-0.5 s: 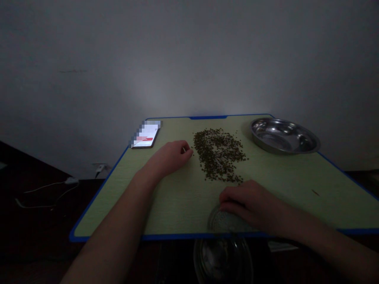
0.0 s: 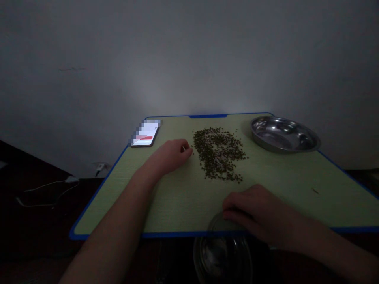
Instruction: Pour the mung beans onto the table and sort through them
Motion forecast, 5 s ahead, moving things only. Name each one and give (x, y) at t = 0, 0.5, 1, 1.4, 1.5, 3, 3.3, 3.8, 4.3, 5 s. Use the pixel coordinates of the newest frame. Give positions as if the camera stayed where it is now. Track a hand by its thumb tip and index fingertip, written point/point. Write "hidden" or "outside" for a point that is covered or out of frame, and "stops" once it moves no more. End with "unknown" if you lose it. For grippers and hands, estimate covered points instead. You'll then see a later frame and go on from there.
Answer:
clear plastic protractor: (230, 225) (255, 177) (268, 165) (274, 165) (270, 165) (271, 168) (271, 168) (268, 166) (266, 164) (266, 167)
round steel bowl: (223, 259) (223, 259) (223, 259) (223, 259) (224, 258) (231, 265) (233, 265) (234, 264) stops
right hand: (226, 213)/(227, 218) (262, 169)/(258, 169) (275, 158)/(270, 150) (280, 158)/(274, 149) (280, 158)/(273, 149) (279, 160)/(272, 152) (278, 161)/(271, 152) (275, 158)/(271, 157) (271, 158)/(266, 157) (271, 161)/(265, 160)

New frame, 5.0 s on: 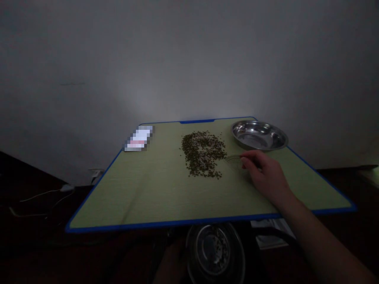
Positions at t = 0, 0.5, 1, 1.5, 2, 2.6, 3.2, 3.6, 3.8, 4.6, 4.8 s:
clear plastic protractor: (240, 165) (239, 165) (230, 149) (200, 133) (190, 131) (189, 143) (200, 154) (206, 145) (202, 127) (198, 136) (201, 140)
round steel bowl: (216, 252) (215, 251) (208, 238) stops
left hand: (194, 250)/(198, 246) (189, 241)/(191, 237) unknown
right hand: (243, 159)/(240, 158) (243, 159)/(240, 159) (233, 145)/(227, 144) (203, 127)/(199, 129) (190, 126)/(186, 128) (192, 139)/(188, 143) (207, 150)/(202, 154) (207, 141)/(204, 143) (201, 126)/(199, 125) (198, 131)/(197, 133) (200, 137)/(199, 139)

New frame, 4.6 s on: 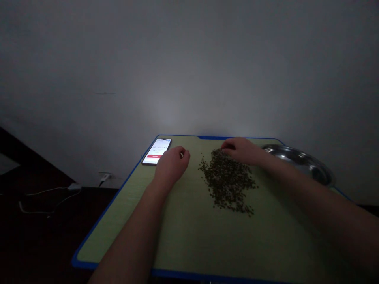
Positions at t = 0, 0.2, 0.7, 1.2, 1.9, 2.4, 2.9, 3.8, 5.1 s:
clear plastic protractor: (224, 155) (228, 161) (231, 179) (237, 190) (240, 199) (243, 206) (246, 212) (245, 210) (251, 213)
left hand: (187, 151)/(186, 159) (188, 151)/(187, 160) (192, 153)/(191, 162) (195, 156)/(193, 164) (196, 156)/(194, 165) (196, 157)/(194, 165) stops
right hand: (224, 150)/(222, 152) (228, 157)/(225, 159) (234, 176)/(231, 179) (240, 186)/(235, 191) (243, 195)/(237, 198) (245, 203)/(241, 207) (248, 211)/(245, 215) (246, 208)/(244, 211) (245, 209)/(246, 211)

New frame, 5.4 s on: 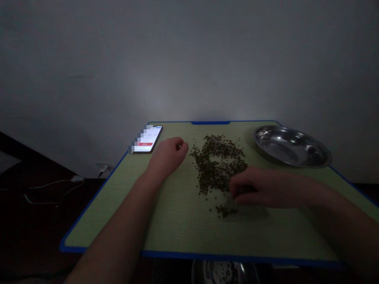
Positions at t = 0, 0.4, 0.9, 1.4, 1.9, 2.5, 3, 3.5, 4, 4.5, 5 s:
clear plastic protractor: (243, 207) (236, 191) (238, 204) (236, 192) (233, 188) (230, 192) (226, 188) (222, 191) (218, 197) (213, 216) (226, 233)
right hand: (237, 201)/(240, 204) (229, 187)/(234, 190) (232, 196)/(234, 200) (228, 188)/(233, 191) (225, 183)/(230, 186) (222, 186)/(226, 188) (219, 183)/(222, 185) (215, 185)/(216, 187) (211, 190)/(212, 192) (205, 207)/(204, 209) (217, 223)/(216, 225)

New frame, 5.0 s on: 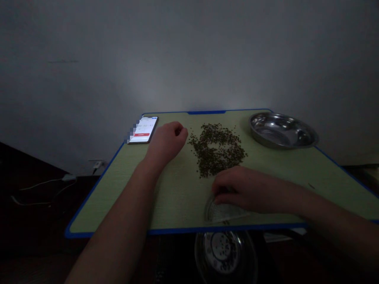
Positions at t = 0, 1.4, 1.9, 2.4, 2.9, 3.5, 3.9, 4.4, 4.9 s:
clear plastic protractor: (225, 209) (257, 155) (235, 165) (268, 165) (271, 180) (268, 192) (265, 195) (269, 197) (263, 197)
left hand: (185, 131)/(184, 138) (188, 132)/(187, 138) (190, 133)/(188, 139) (190, 134)/(189, 140) (192, 135)/(190, 141) (193, 135)/(192, 141) stops
right hand: (217, 201)/(216, 203) (250, 146)/(252, 152) (235, 159)/(234, 161) (266, 157)/(266, 162) (263, 169)/(264, 176) (257, 181)/(257, 186) (254, 181)/(253, 186) (258, 184)/(258, 191) (253, 183)/(251, 189)

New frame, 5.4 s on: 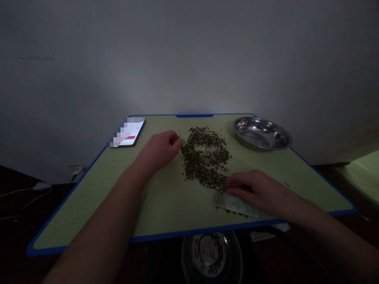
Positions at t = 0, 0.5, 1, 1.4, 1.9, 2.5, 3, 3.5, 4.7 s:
clear plastic protractor: (236, 203) (229, 206) (255, 196) (257, 204) (241, 206) (230, 207) (226, 210) (226, 216) (243, 160)
right hand: (228, 191)/(227, 196) (221, 196)/(222, 200) (254, 190)/(244, 185) (260, 203)/(248, 192) (243, 203)/(233, 195) (224, 196)/(222, 198) (216, 201)/(219, 204) (216, 207)/(218, 208) (243, 152)/(240, 154)

